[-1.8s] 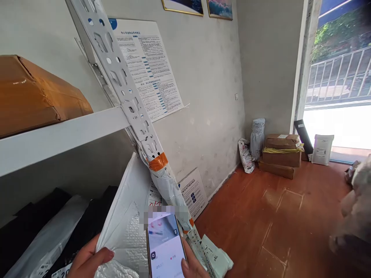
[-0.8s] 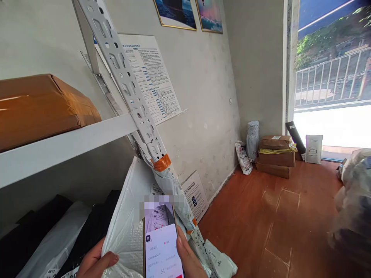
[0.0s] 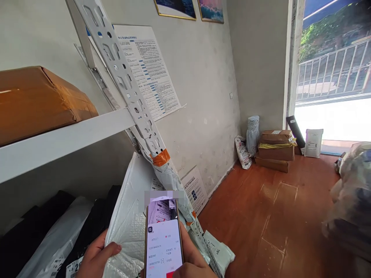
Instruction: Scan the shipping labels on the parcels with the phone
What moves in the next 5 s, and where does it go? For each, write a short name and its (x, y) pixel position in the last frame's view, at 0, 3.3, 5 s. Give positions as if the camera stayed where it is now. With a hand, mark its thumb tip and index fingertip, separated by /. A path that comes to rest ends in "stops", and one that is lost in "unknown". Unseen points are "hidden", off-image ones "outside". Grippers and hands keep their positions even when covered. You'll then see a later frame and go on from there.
smartphone: (163, 239) (215, 249) outside
white padded mailer: (131, 220) (169, 189) hidden
left hand: (121, 241)/(120, 229) (151, 158)/(153, 160) outside
right hand: outside/(164, 215) (209, 238)/(200, 233) outside

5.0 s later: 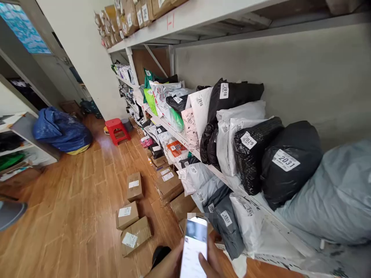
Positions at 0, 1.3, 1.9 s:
smartphone: (195, 247) (76, 213) (75, 196)
left hand: (183, 236)/(202, 244) (66, 216)/(83, 204) (63, 203)/(86, 190)
right hand: (198, 249)/(200, 230) (71, 218)/(80, 193) (73, 200)/(80, 180)

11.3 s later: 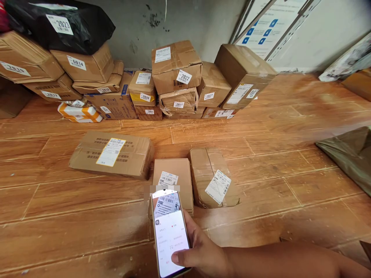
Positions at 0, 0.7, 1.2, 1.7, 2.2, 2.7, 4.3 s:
smartphone: (171, 232) (173, 233) (185, 224) (217, 211) (216, 213) (216, 213) (207, 211)
right hand: (175, 271)/(166, 210) (178, 269)/(169, 213) (193, 253)/(183, 203) (221, 229)/(213, 198) (222, 234)/(212, 201) (222, 235)/(210, 198) (214, 236)/(203, 197)

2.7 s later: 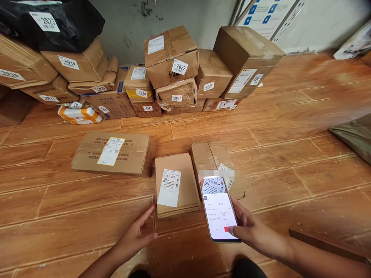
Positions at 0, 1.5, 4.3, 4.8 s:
smartphone: (219, 208) (210, 207) (195, 212) (197, 200)
left hand: (158, 231)/(152, 206) (151, 227)/(146, 232) unknown
right hand: (226, 231)/(213, 193) (218, 232)/(205, 193) (200, 225)/(190, 196) (199, 220)/(194, 190)

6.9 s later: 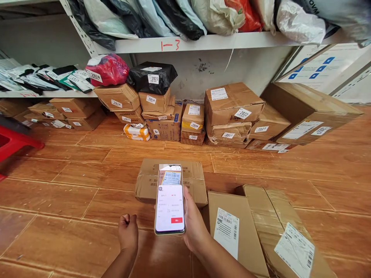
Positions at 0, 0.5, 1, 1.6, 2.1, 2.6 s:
smartphone: (170, 199) (172, 200) (178, 209) (192, 222) (199, 230) (206, 240)
left hand: (134, 213)/(127, 223) (135, 215)/(129, 224) (137, 215)/(131, 224) (150, 214)/(144, 221) (152, 215)/(146, 222) (155, 217)/(148, 224)
right hand: (184, 185)/(173, 180) (186, 186)/(174, 182) (183, 238)/(181, 194) (197, 217)/(192, 201) (204, 251)/(197, 208) outside/(203, 219)

